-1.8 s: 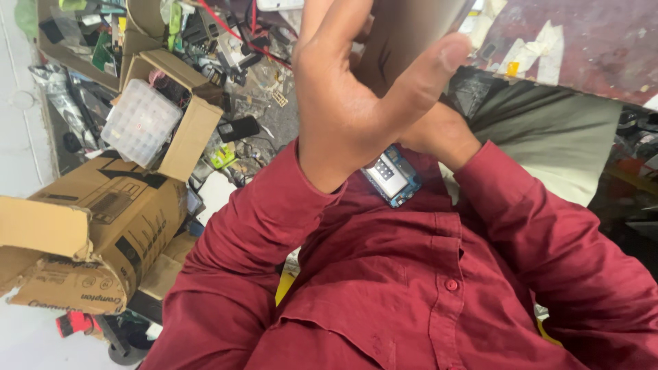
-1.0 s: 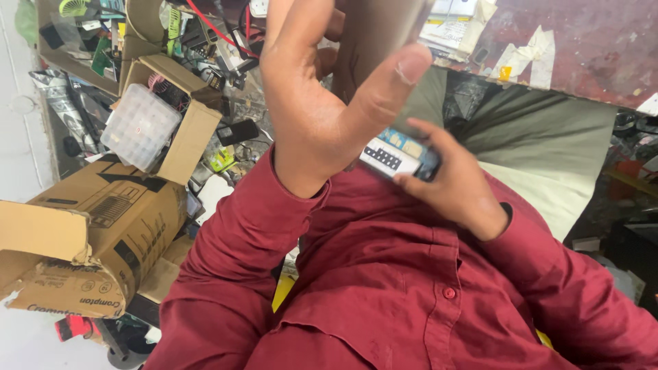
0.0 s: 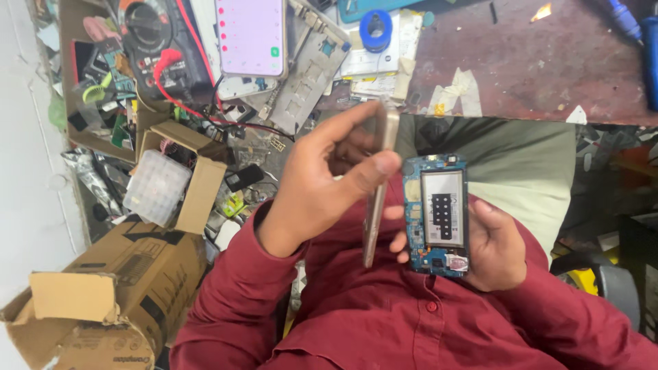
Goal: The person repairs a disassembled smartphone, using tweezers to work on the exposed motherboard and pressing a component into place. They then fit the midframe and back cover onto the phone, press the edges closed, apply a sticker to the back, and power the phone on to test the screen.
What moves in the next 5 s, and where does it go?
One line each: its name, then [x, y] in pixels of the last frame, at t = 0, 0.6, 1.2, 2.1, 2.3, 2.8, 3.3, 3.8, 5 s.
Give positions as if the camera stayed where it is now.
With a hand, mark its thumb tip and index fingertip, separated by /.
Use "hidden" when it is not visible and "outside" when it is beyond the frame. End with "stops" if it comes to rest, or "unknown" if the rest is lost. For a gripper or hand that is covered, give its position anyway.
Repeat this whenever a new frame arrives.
gold phone back housing: [378, 185] [414, 175] [422, 175] [413, 221] [412, 226] [401, 197] [460, 178] [456, 194] [433, 195]
phone chassis with blue motherboard: [437, 214] [429, 204] hidden hidden hidden hidden hidden hidden hidden
left hand: [389, 164]/[379, 106] [437, 201]/[400, 107] [444, 228]/[416, 125] [428, 140]/[394, 143] [426, 132]/[381, 153] [368, 93]/[345, 132] [436, 181]/[395, 186] [460, 200]/[448, 173] [424, 182]/[420, 181]
right hand: [481, 197]/[411, 191] [436, 219]/[420, 156] [427, 223]/[411, 167] [440, 204]/[375, 186] [432, 197]/[371, 204] [474, 212]/[404, 178] [527, 167]/[519, 149] [473, 193]/[475, 165] [460, 180]/[453, 189]

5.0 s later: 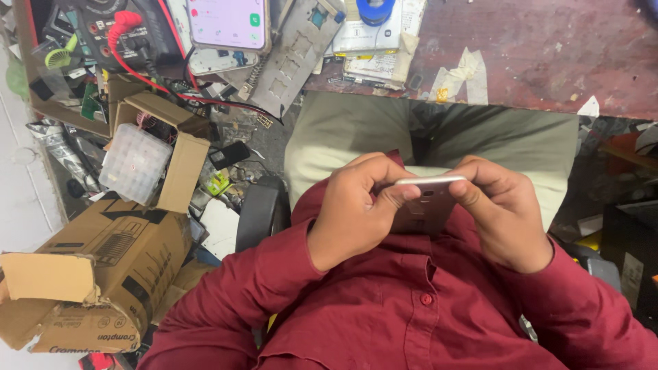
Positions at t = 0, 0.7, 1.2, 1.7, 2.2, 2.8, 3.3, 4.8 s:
gold phone back housing: [424, 200] [443, 143] [475, 177] [460, 180] [450, 177] [446, 156] [438, 163] [447, 167]
phone chassis with blue motherboard: hidden [437, 169] [466, 191] [455, 191] [447, 188] [441, 187] [442, 181] [449, 183]
left hand: [415, 189]/[411, 187] [393, 159]/[404, 141] [459, 191]/[466, 164] [447, 188]/[460, 169] [436, 180]/[448, 165] [439, 165]/[440, 145] [426, 165]/[432, 136] [440, 174]/[444, 151]
right hand: [453, 184]/[445, 193] [501, 172]/[490, 146] [485, 191]/[493, 163] [474, 188]/[473, 170] [461, 183]/[468, 163] [472, 164]/[471, 142] [460, 169]/[454, 148] [454, 182]/[455, 165]

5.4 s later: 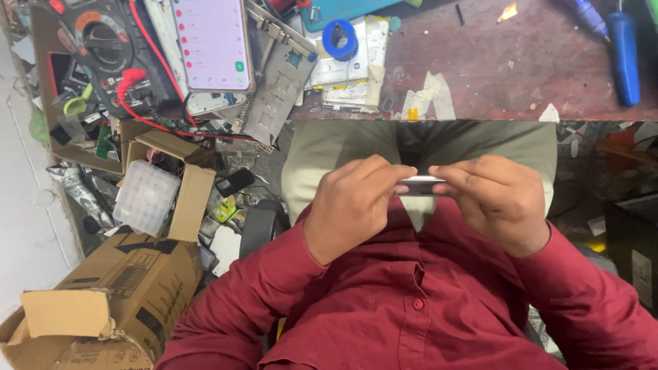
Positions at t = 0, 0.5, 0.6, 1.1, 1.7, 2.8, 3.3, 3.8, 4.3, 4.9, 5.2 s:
gold phone back housing: [419, 180] [426, 171] [425, 152] [369, 190] [382, 217] [410, 215] [400, 159] [416, 172] [429, 176] [431, 186] [419, 178]
phone chassis with blue motherboard: [419, 188] [426, 175] [425, 160] [369, 190] [382, 217] [410, 215] [400, 159] [415, 177] [427, 189] [429, 197] [418, 188]
Mercury replacement screen: hidden hidden hidden hidden outside outside [584, 260] [471, 301] [440, 305] [432, 312] [430, 306]
left hand: [401, 187]/[412, 168] [403, 184]/[385, 149] [405, 196]/[382, 142] [360, 159]/[370, 126] [388, 196]/[402, 167] [398, 239]/[403, 177] [371, 208]/[384, 129] [389, 243]/[380, 158] [384, 228]/[388, 175] [383, 229]/[386, 181] [382, 218]/[386, 168]
right hand: [445, 185]/[440, 171] [471, 165]/[470, 158] [480, 154]/[478, 145] [343, 8]/outside outside outside [534, 226]/[566, 210] [449, 259]/[453, 254] [430, 257]/[442, 251] [423, 260]/[437, 253] [421, 251]/[434, 248]

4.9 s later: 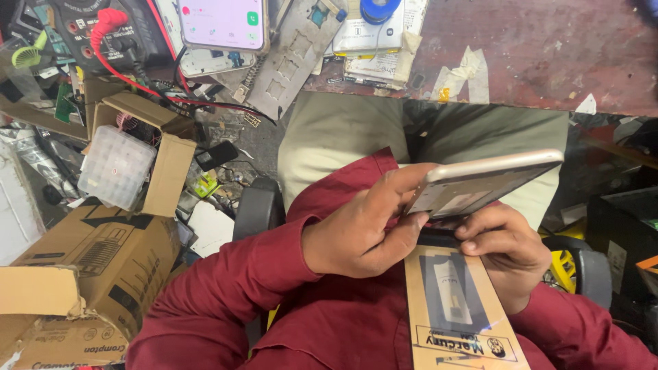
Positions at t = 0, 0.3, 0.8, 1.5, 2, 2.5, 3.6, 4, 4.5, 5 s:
gold phone back housing: [481, 180] [464, 170] [444, 164] [452, 151] [452, 153] [447, 152] [452, 151] [453, 151] [451, 149] hidden
phone chassis with blue motherboard: [478, 191] [462, 180] [443, 167] [451, 154] [452, 157] [447, 156] [451, 155] hidden hidden hidden
Mercury replacement screen: [461, 308] [457, 302] [451, 281] [462, 256] [459, 254] [457, 255] [469, 197] [458, 164] [455, 164] [446, 170]
left hand: [419, 223]/[430, 171] [416, 210]/[429, 156] [412, 199]/[419, 133] [416, 195]/[420, 122] [415, 191]/[421, 124] [413, 190]/[417, 125] [405, 198]/[422, 125] [415, 190]/[427, 128] [416, 183]/[427, 128] [414, 184]/[424, 129]
right hand: [451, 254]/[468, 248] [447, 245]/[463, 242] [445, 241]/[460, 230] [457, 226]/[466, 219] [454, 224]/[462, 218] [450, 228]/[458, 219] [454, 217]/[460, 205] [454, 209]/[457, 189] [448, 211]/[480, 178] [444, 213]/[484, 164]

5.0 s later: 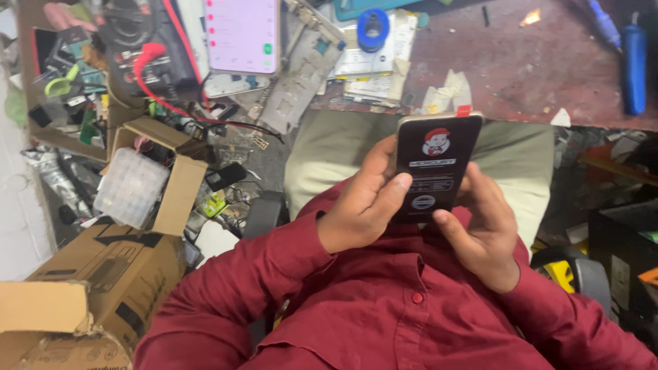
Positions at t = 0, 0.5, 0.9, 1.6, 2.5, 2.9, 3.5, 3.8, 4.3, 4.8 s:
Mercury replacement screen: [434, 169] [434, 170] [433, 168] [434, 174] [487, 162] [533, 132] [615, 17] outside outside outside
left hand: [405, 180]/[412, 132] [418, 182]/[415, 132] [418, 174]/[417, 132] [420, 178]/[421, 139] [455, 159]/[459, 110] [491, 125]/[498, 70] [550, 34]/outside [538, 19]/outside [536, 5]/outside [504, 21]/outside
right hand: [436, 211]/[467, 163] [431, 214]/[468, 155] [425, 225]/[460, 153] [419, 241]/[455, 156] [443, 230]/[490, 135] [471, 201]/[536, 96] [535, 121]/outside [533, 113]/outside [547, 68]/outside [550, 32]/outside

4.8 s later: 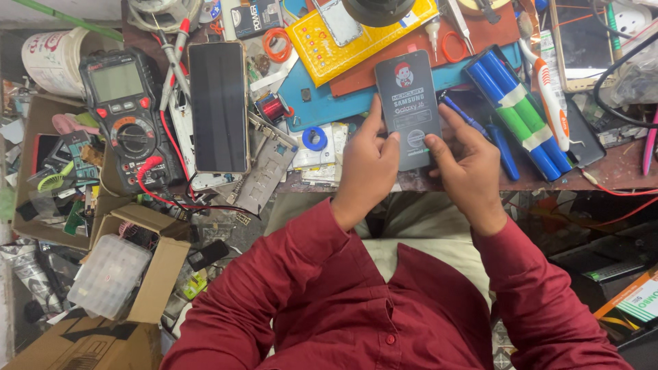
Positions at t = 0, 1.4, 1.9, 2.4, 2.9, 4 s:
Mercury replacement screen: [409, 111] [421, 120] stops
large smartphone in case: [219, 107] [219, 107] [222, 104] [372, 162] [483, 131] [471, 117]
left hand: [398, 135]/[378, 94] [261, 101]/[193, 53] [254, 109]/[177, 49] [394, 194]/[300, 82] [450, 219]/[445, 129] [448, 200]/[434, 112]
right hand: [428, 140]/[440, 107] [434, 140]/[454, 109] [439, 143]/[458, 109] [442, 218]/[416, 175] [458, 186]/[487, 112] [446, 181]/[472, 100]

